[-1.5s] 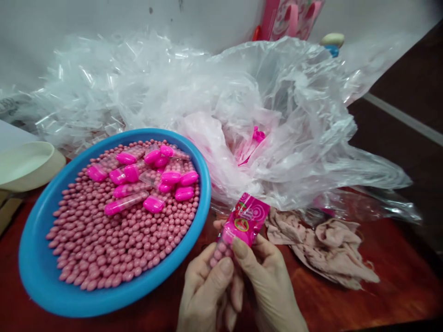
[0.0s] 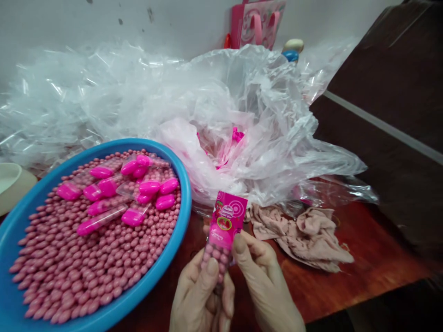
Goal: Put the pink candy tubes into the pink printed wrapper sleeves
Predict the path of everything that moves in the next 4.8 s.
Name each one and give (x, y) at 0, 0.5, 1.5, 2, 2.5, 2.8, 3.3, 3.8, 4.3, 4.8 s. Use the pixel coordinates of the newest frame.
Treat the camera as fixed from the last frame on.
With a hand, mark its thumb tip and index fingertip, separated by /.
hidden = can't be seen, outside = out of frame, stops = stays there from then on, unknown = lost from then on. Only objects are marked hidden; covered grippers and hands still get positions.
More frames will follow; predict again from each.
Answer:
clear candy tube with pink cap: (217, 256) (211, 254) (235, 265) (239, 277) (229, 271) (229, 266) (226, 262) (233, 264) (225, 264) (223, 250)
pink printed wrapper sleeve: (228, 219) (224, 220) (211, 229) (215, 234) (204, 233) (207, 228) (205, 222) (215, 225) (223, 223) (220, 217)
left hand: (222, 254)/(229, 261) (225, 258)/(225, 253) (220, 244)/(227, 249) (229, 254)/(242, 247) (220, 255)/(230, 246) (219, 249)/(224, 232) (210, 238)/(225, 229) (228, 247)/(238, 231) (223, 244)/(235, 237) (223, 240)/(223, 230)
right hand: (230, 235)/(217, 245) (221, 242)/(204, 253) (228, 275)/(219, 286) (229, 273)/(222, 255) (226, 278)/(216, 248) (224, 278)/(224, 234) (214, 273)/(224, 245) unknown

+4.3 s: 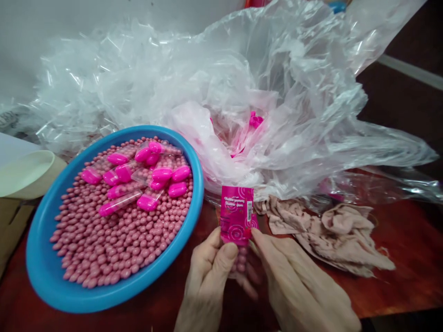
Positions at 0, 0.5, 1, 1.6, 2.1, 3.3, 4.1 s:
clear candy tube with pink cap: (237, 255) (236, 241) (244, 239) (234, 236) (236, 254) (243, 258) (243, 245)
pink printed wrapper sleeve: (236, 214) (233, 207) (245, 205) (238, 207) (241, 214) (256, 220) (263, 216)
left hand: (237, 236)/(250, 229) (236, 231)/(236, 221) (250, 231)/(260, 232) (248, 233)/(254, 233) (241, 249)/(257, 265) (248, 253)/(257, 259) (246, 252)/(247, 237)
right hand: (259, 258)/(251, 234) (252, 238)/(241, 225) (247, 211)/(241, 227) (234, 222)/(233, 229) (238, 231)/(237, 237) (250, 243)/(237, 239) (253, 240)/(241, 220)

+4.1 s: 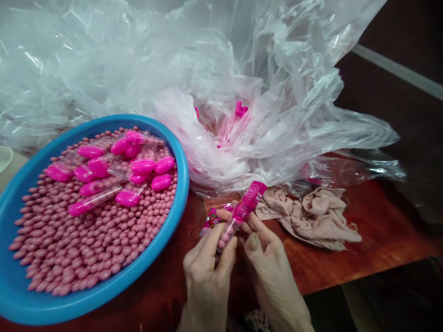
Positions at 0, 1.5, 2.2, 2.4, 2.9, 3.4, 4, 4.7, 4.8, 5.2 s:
clear candy tube with pink cap: (229, 231) (237, 245) (251, 234) (248, 242) (243, 240) (245, 238) (254, 235) (241, 238) stops
pink printed wrapper sleeve: (248, 202) (251, 213) (259, 198) (253, 203) (245, 202) (249, 204) (250, 198) (242, 203) (243, 204) (246, 204)
left hand: (233, 239)/(234, 224) (245, 251)/(246, 251) (222, 233)/(232, 228) (230, 226)/(237, 221) (228, 225)/(239, 228) (230, 220)/(237, 234) (240, 222)/(243, 216) (231, 220)/(237, 225) (228, 220)/(235, 229) (231, 220)/(236, 232)
right hand: (238, 226)/(228, 208) (229, 221)/(220, 217) (253, 225)/(237, 240) (250, 233)/(232, 246) (242, 230)/(229, 250) (237, 229)/(230, 246) (256, 220)/(246, 245) (240, 222)/(224, 246) (240, 224)/(227, 248) (241, 224)/(233, 249)

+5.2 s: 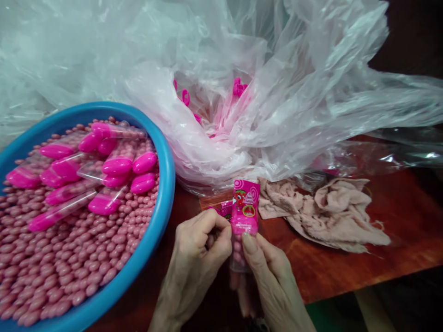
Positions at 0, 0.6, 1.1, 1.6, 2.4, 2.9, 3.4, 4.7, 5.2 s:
clear candy tube with pink cap: (242, 245) (250, 245) (247, 260) (233, 247) (227, 246) (236, 255) (240, 253) (238, 247) (244, 240)
pink printed wrapper sleeve: (245, 207) (239, 206) (227, 218) (216, 205) (215, 206) (232, 218) (244, 215) (245, 212) (264, 210)
left hand: (227, 227)/(233, 242) (242, 216)/(258, 220) (241, 235)/(264, 246) (222, 217)/(233, 223) (218, 217)/(238, 249) (254, 254)/(252, 250) (262, 250)/(253, 251) (239, 257)/(224, 238) (255, 241)/(253, 266)
right hand: (239, 232)/(230, 259) (234, 254)/(231, 246) (237, 260)/(224, 238) (227, 254)/(240, 227) (223, 273)/(230, 240) (248, 228)/(250, 233) (258, 220)/(257, 231) (241, 227)/(240, 233) (253, 234)/(242, 221)

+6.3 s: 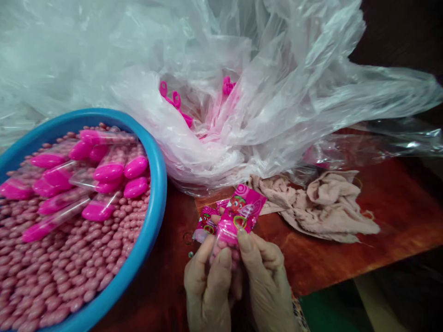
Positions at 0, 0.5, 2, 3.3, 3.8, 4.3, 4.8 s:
clear candy tube with pink cap: (224, 244) (231, 226) (234, 284) (236, 260) (227, 263) (227, 259) (234, 251)
pink printed wrapper sleeve: (243, 210) (235, 193) (231, 225) (237, 215) (226, 219) (228, 220) (235, 213)
left hand: (221, 245)/(216, 237) (224, 231)/(234, 226) (212, 261)/(223, 256) (221, 244)/(231, 258) (218, 244)/(230, 246) (211, 241)/(215, 259) (218, 233)/(224, 248)
right hand: (236, 231)/(228, 260) (222, 230)/(221, 228) (240, 262)/(227, 289) (243, 249)/(232, 263) (233, 252)/(223, 276) (232, 252)/(217, 244) (236, 241)/(223, 240)

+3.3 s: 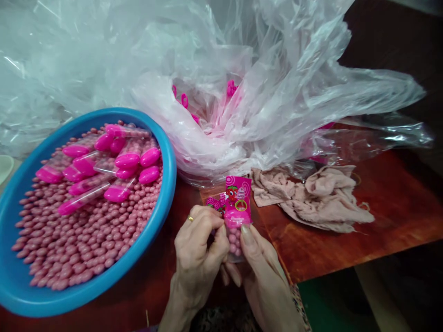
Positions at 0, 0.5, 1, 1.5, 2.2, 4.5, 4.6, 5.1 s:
clear candy tube with pink cap: (236, 236) (228, 236) (229, 239) (235, 232) (229, 229) (220, 257) (224, 246) (223, 248)
pink printed wrapper sleeve: (238, 199) (228, 201) (230, 205) (237, 199) (219, 197) (197, 218) (198, 215) (201, 213)
left hand: (223, 224)/(232, 234) (220, 223)/(231, 222) (215, 222)/(218, 235) (221, 217)/(226, 228) (228, 210)/(231, 208) (218, 241)/(231, 247) (207, 226)/(226, 229) (206, 213)/(230, 228)
right hand: (243, 225)/(233, 240) (234, 227)/(224, 248) (233, 231)/(220, 228) (237, 222)/(225, 224) (236, 218)/(217, 218) (206, 259)/(201, 258) (212, 251)/(220, 280) (212, 255)/(209, 231)

